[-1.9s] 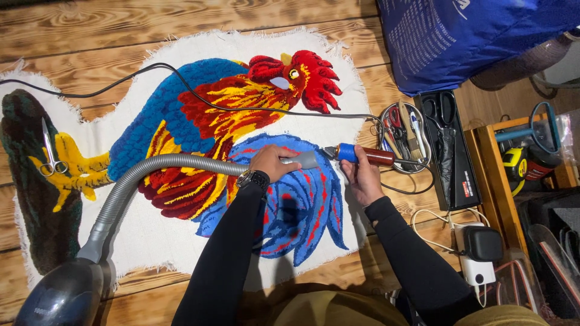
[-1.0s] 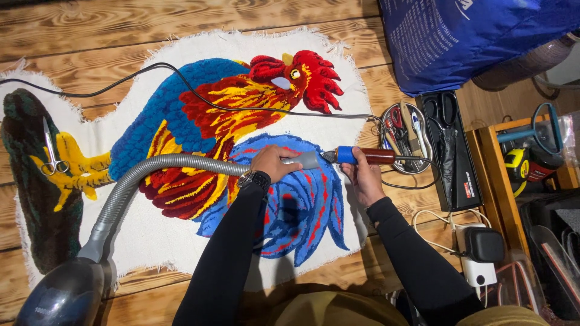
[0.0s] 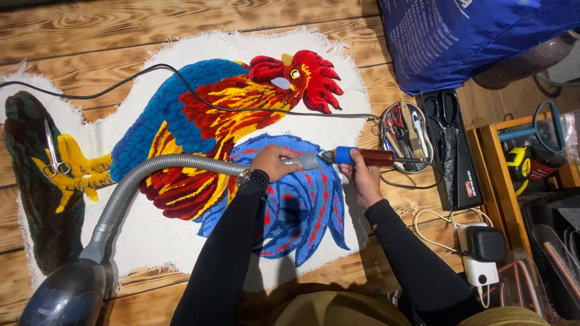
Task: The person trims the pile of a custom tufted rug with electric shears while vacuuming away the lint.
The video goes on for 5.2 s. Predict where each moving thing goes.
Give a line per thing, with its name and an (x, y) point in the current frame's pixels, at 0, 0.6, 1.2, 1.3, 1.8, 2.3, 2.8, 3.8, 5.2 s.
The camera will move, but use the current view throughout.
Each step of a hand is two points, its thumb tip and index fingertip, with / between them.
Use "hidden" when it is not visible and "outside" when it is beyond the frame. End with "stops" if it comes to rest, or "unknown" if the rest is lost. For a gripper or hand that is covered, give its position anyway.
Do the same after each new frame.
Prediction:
blue and maroon electric shears: (358, 157) (365, 153) (382, 152) (382, 153) (381, 161) (386, 156) (408, 158) (415, 138) (342, 104)
grey vacuum cleaner hose with nozzle: (179, 160) (179, 158) (180, 154) (185, 162) (188, 158) (201, 111) (198, 83) (187, 104) (145, 137)
left hand: (300, 169)/(294, 158) (302, 167)/(296, 157) (303, 152)/(296, 141) (310, 169)/(306, 158) (310, 174)/(306, 164) (313, 160)/(314, 148) (302, 133)/(305, 123) (248, 115)/(247, 103) (257, 151)/(255, 139)
right hand: (354, 151)/(350, 154) (366, 148)/(358, 151) (378, 147)/(374, 150) (377, 148)/(375, 150) (378, 153)/(377, 156) (400, 142)/(379, 150) (425, 143)/(406, 149) (415, 125)/(409, 135) (331, 102)/(336, 104)

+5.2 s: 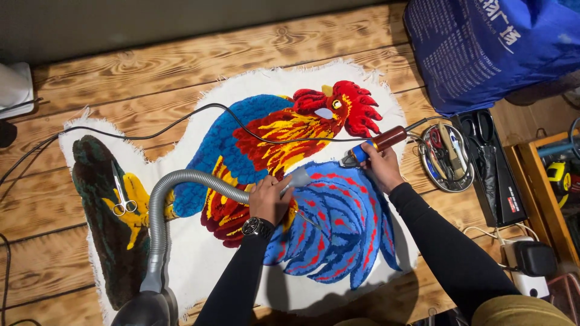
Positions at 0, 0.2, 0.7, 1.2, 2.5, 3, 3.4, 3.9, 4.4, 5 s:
blue and maroon electric shears: (374, 147) (365, 141) (351, 132) (350, 130) (350, 128) (345, 131) stops
grey vacuum cleaner hose with nozzle: (188, 175) (190, 167) (192, 162) stops
right hand: (364, 144)/(368, 146) (355, 142)/(358, 141) (340, 136)/(344, 131) (340, 134)/(345, 129) (340, 131)/(344, 131) (335, 134)/(340, 134) (331, 136)/(335, 135) (337, 134)/(341, 134) (331, 137)/(335, 137) (334, 136)/(338, 134)

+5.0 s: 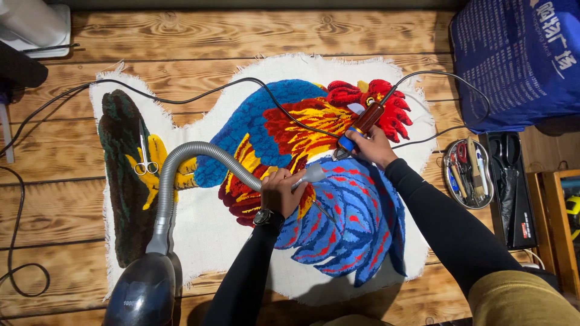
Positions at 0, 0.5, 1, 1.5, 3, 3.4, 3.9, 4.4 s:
blue and maroon electric shears: (360, 129) (354, 132) (353, 136) (376, 132) (371, 142) (372, 142) (368, 142) (373, 141)
right hand: (349, 132)/(352, 130) (342, 135)/(345, 133) (343, 138)/(345, 136) (368, 129)/(366, 134) (361, 146)/(364, 142) (364, 144)/(366, 140) (360, 145)/(361, 142) (364, 144)/(365, 141)

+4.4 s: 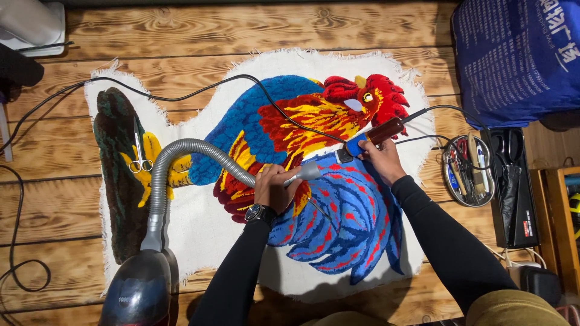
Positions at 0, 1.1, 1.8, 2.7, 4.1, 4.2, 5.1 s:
blue and maroon electric shears: (371, 139) (366, 137) (354, 139) (355, 140) (347, 140) stops
grey vacuum cleaner hose with nozzle: (193, 145) (192, 147) (193, 147) (187, 144) (187, 145) (187, 145) (175, 142)
left hand: (299, 181)/(299, 168) (299, 182)/(298, 168) (299, 182)/(299, 168) (290, 185)/(291, 173) (292, 183)/(291, 170) (292, 183)/(291, 170) (280, 184)/(279, 172)
right hand: (362, 142)/(363, 138) (356, 140)/(359, 135) (345, 143)/(348, 139) (346, 144)/(347, 138) (340, 144)/(341, 139) (337, 144)/(338, 140) (334, 142)/(336, 138)

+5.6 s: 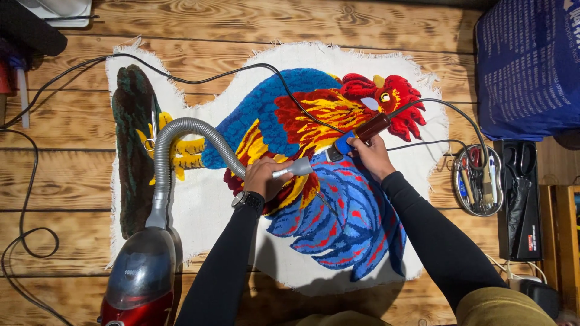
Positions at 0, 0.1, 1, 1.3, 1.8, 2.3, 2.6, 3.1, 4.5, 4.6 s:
blue and maroon electric shears: (359, 135) (358, 135) (353, 135) (350, 135) (353, 132) (346, 134) (349, 133) (345, 136) (348, 134) (355, 134)
right hand: (351, 139)/(352, 132) (349, 139)/(351, 132) (344, 139)/(346, 132) (341, 139)/(341, 136) (344, 137)/(345, 132) (336, 139)/(338, 133) (339, 140)/(340, 132) (336, 143)/(336, 137) (342, 142)/(342, 137) (348, 140)/(348, 136)

